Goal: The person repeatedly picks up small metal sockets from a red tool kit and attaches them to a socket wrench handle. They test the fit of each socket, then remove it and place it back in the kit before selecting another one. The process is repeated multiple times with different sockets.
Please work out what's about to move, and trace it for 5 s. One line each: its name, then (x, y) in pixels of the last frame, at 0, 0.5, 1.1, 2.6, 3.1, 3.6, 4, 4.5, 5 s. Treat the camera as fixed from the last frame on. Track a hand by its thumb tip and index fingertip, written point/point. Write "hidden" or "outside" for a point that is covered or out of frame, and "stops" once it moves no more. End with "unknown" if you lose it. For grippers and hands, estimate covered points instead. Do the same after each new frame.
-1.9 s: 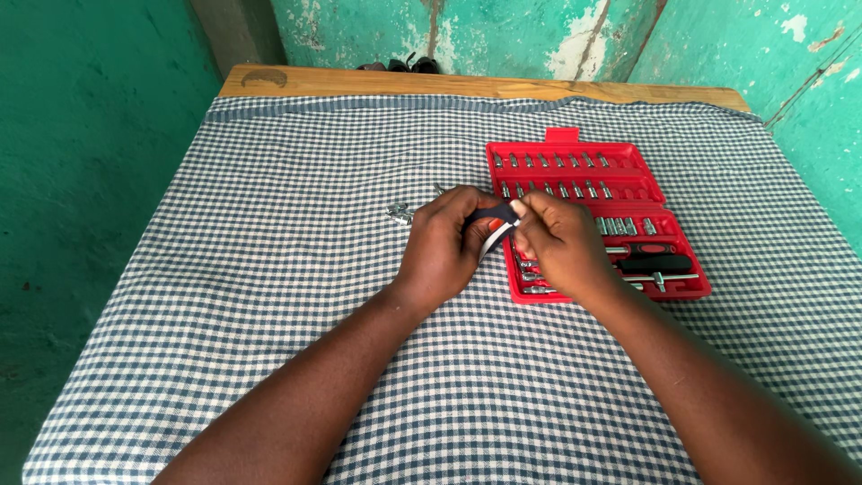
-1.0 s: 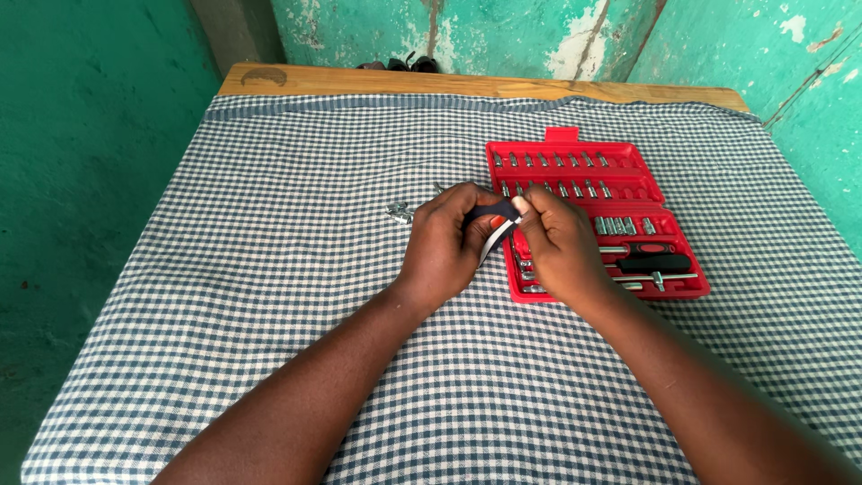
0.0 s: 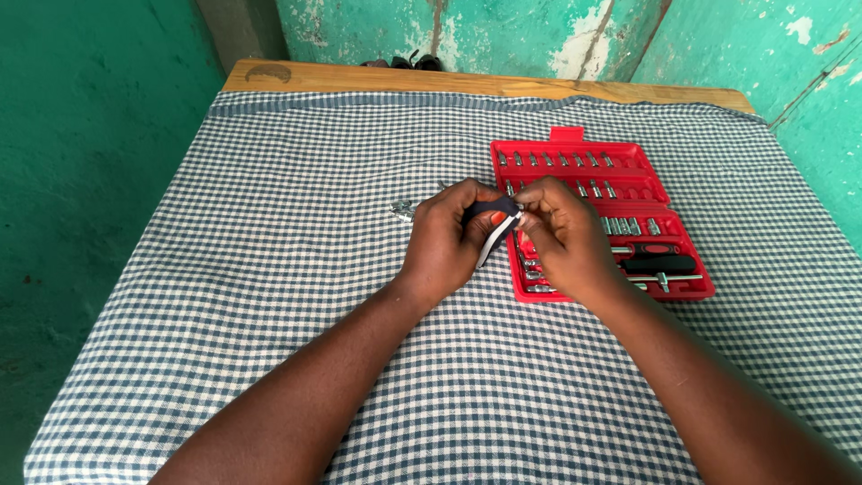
right hand: (520, 216)/(515, 204) (523, 202)/(528, 232) (522, 204)/(520, 193) (518, 213)/(517, 208) (515, 225)/(509, 212) (514, 228)/(511, 217) (517, 212)/(514, 246) (523, 218)/(513, 211) (524, 213)/(529, 190)

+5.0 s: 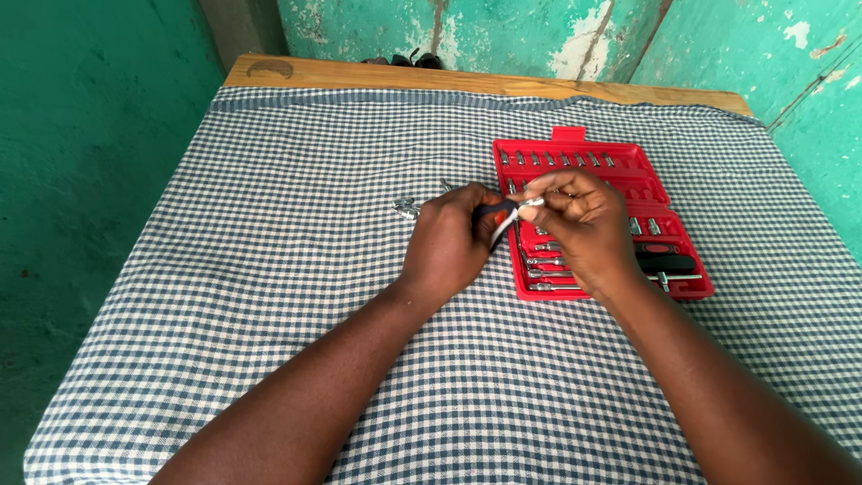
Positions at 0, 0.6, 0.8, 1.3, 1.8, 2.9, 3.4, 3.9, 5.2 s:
right hand: (527, 211)/(533, 188) (514, 228)/(510, 207) (520, 221)/(521, 202) (525, 212)/(522, 201) (522, 214)/(517, 203) (520, 216)/(514, 203) (522, 216)/(516, 208) (510, 217)/(512, 229) (520, 216)/(519, 189)

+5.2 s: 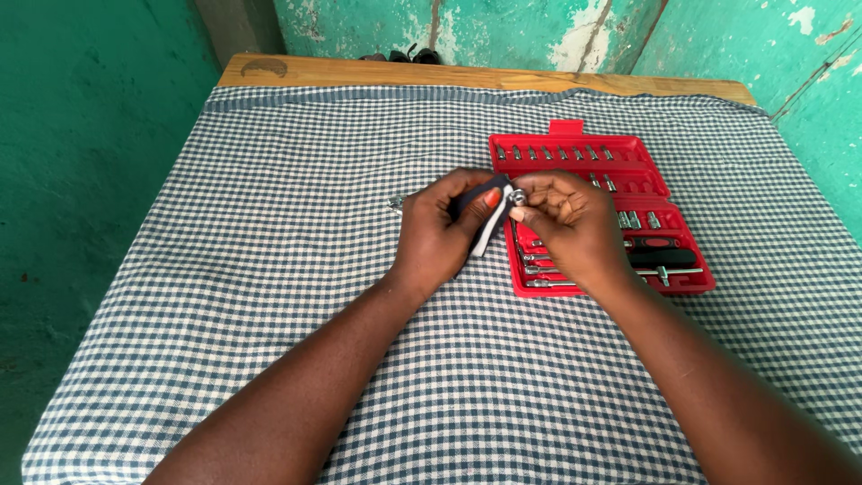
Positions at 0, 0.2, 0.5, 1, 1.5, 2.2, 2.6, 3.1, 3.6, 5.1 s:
navy cloth with white trim: (486, 202) (496, 211) (494, 210) (493, 212) (501, 214) (498, 212) (492, 209) (506, 216) (493, 213) (482, 205)
left hand: (496, 198)/(496, 185) (506, 209)/(505, 189) (499, 206)/(500, 191) (503, 211)/(502, 196) (503, 215)/(507, 199) (501, 212)/(504, 199) (494, 207)/(496, 195) (504, 217)/(511, 205) (496, 209)/(498, 198) (486, 208)/(483, 199)
right hand: (516, 212)/(515, 185) (524, 213)/(522, 189) (518, 209)/(517, 189) (520, 204)/(517, 200) (520, 195)/(525, 225) (518, 203)/(515, 212) (515, 209)/(510, 200) (524, 194)/(527, 228) (516, 212)/(512, 200) (534, 191)/(529, 171)

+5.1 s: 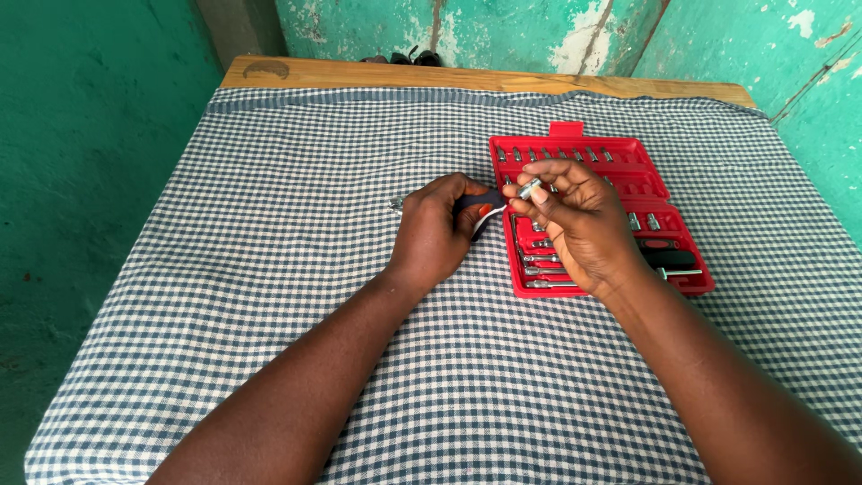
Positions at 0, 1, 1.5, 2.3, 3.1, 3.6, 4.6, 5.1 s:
navy cloth with white trim: (482, 205) (482, 207) (482, 206) (483, 206) (485, 206) (486, 206) (383, 153) (389, 156)
chrome socket: (529, 189) (533, 189) (535, 188) (540, 179) (641, 180) (611, 210) (597, 224) (597, 224)
left hand: (486, 208)/(483, 199) (484, 209)/(484, 200) (484, 209)/(484, 198) (487, 208)/(485, 198) (484, 209)/(485, 198) (485, 209)/(485, 199) (368, 126)/(371, 129) (373, 132)/(374, 132)
right hand: (534, 190)/(528, 171) (531, 197)/(530, 174) (534, 191)/(529, 172) (542, 190)/(540, 164) (641, 183)/(638, 169) (606, 229)/(604, 201) (613, 204)/(616, 185) (486, 204)/(481, 193)

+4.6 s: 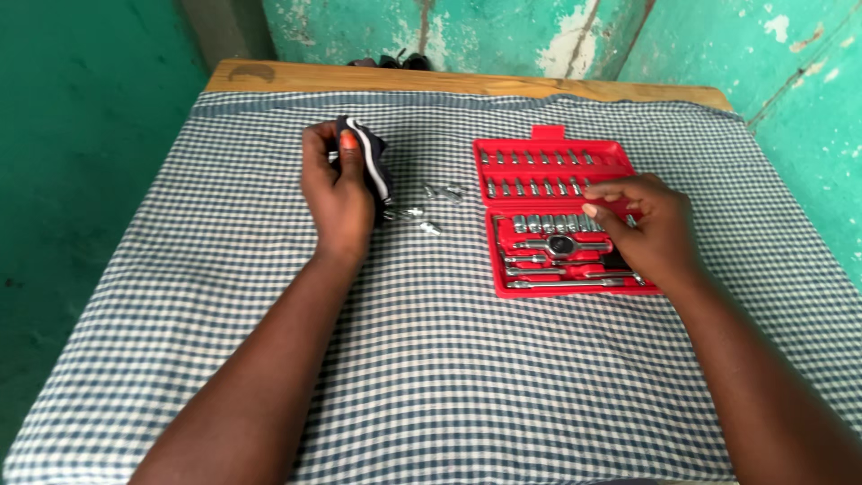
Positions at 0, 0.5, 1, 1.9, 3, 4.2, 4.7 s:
navy cloth with white trim: (364, 159) (370, 162) (395, 170) (456, 208) (473, 210) (473, 216) (479, 218)
small chrome bit socket: (453, 191) (453, 191) (466, 196) (491, 207) (498, 206) hidden hidden
left hand: (348, 133)/(352, 136) (354, 139)/(355, 139) (380, 152)/(380, 149) (459, 189)/(461, 173) (475, 213)/(478, 198) (478, 216)/(477, 204) (479, 219)/(484, 206)
right hand: (588, 209)/(590, 191) (464, 209)/(459, 198) (434, 196)/(433, 190) (504, 208)/(499, 195) (498, 209)/(490, 211) (501, 213)/(494, 209) (500, 198)/(504, 232)

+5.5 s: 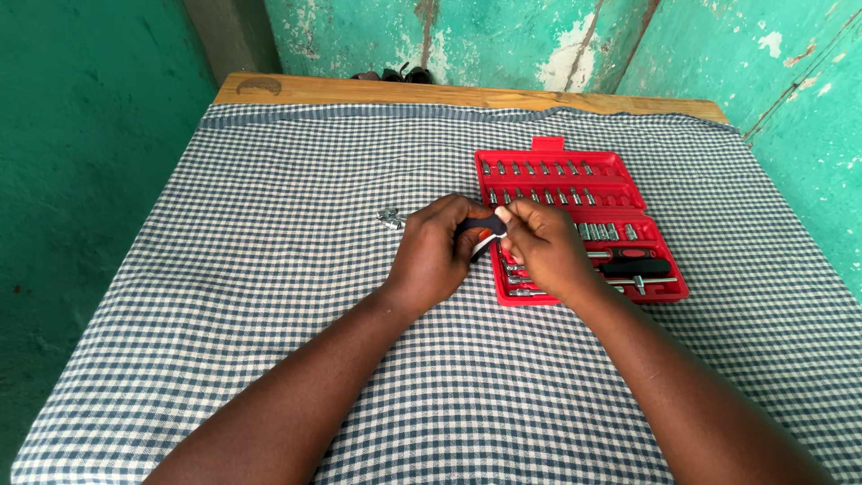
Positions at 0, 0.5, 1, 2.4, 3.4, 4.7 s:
navy cloth with white trim: (482, 230) (471, 225) (481, 231) (475, 228) (483, 230) (466, 219)
left hand: (481, 230)/(487, 219) (473, 225)/(476, 214) (481, 230)/(487, 217) (480, 226)/(481, 214) (483, 229)/(485, 217) (471, 212)/(471, 201)
right hand: (499, 214)/(500, 238) (501, 225)/(492, 217) (500, 217)/(505, 241) (498, 213)/(506, 223) (502, 210)/(510, 243) (498, 221)/(502, 213)

